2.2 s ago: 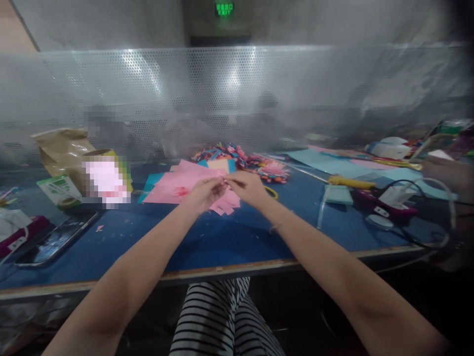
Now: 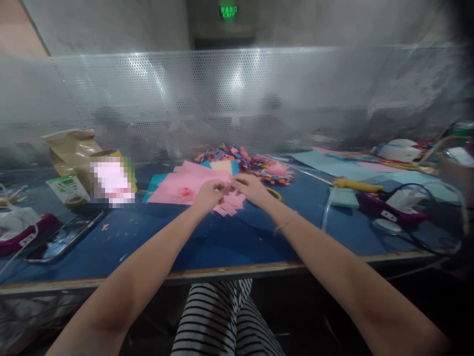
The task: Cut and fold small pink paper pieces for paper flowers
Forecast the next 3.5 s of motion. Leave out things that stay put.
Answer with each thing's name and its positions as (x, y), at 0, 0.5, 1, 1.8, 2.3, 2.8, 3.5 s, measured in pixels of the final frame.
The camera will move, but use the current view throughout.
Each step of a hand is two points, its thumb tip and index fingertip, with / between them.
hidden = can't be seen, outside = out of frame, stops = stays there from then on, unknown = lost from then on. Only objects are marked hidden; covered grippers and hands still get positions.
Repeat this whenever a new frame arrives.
left hand: (230, 190)/(228, 193) (227, 184)/(227, 184) (227, 182)/(224, 181) (226, 182)/(225, 181) (226, 183)/(224, 180) (223, 179)/(222, 180) (228, 182)/(225, 180)

